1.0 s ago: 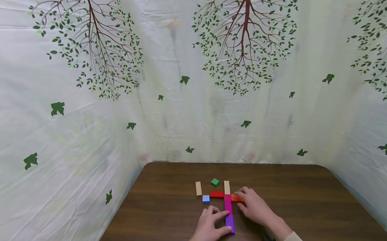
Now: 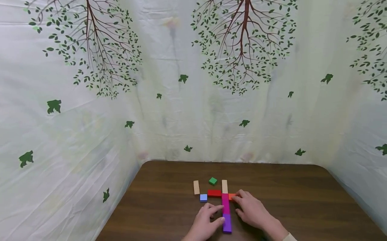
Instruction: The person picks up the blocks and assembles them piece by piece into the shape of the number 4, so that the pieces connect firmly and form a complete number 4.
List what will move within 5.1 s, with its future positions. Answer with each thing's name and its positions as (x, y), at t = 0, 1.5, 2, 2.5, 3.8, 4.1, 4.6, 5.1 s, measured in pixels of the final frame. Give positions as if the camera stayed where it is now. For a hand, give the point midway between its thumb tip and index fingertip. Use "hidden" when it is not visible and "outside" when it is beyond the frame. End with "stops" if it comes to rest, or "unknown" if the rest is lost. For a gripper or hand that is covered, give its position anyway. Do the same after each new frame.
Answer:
left hand: (219, 211) (213, 192) (211, 194) (211, 196) (213, 198) (213, 198) (212, 194) (206, 188)

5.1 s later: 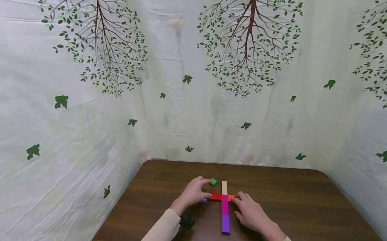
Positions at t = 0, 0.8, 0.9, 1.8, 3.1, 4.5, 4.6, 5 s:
left hand: (206, 189) (199, 199) (199, 199) (200, 196) (200, 192) (189, 186) stops

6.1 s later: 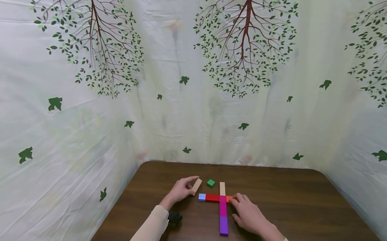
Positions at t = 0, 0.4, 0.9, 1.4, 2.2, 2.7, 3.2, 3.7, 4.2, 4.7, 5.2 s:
left hand: (191, 184) (194, 186) (195, 187) (198, 188) (197, 188) (197, 186) (200, 176) (207, 177) (210, 180) (209, 178) (207, 178)

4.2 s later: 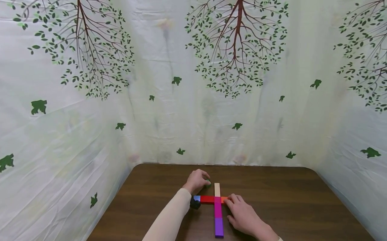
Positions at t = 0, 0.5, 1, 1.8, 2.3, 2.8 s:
left hand: (204, 181) (204, 180) (202, 180) (200, 179) (200, 179) (194, 176)

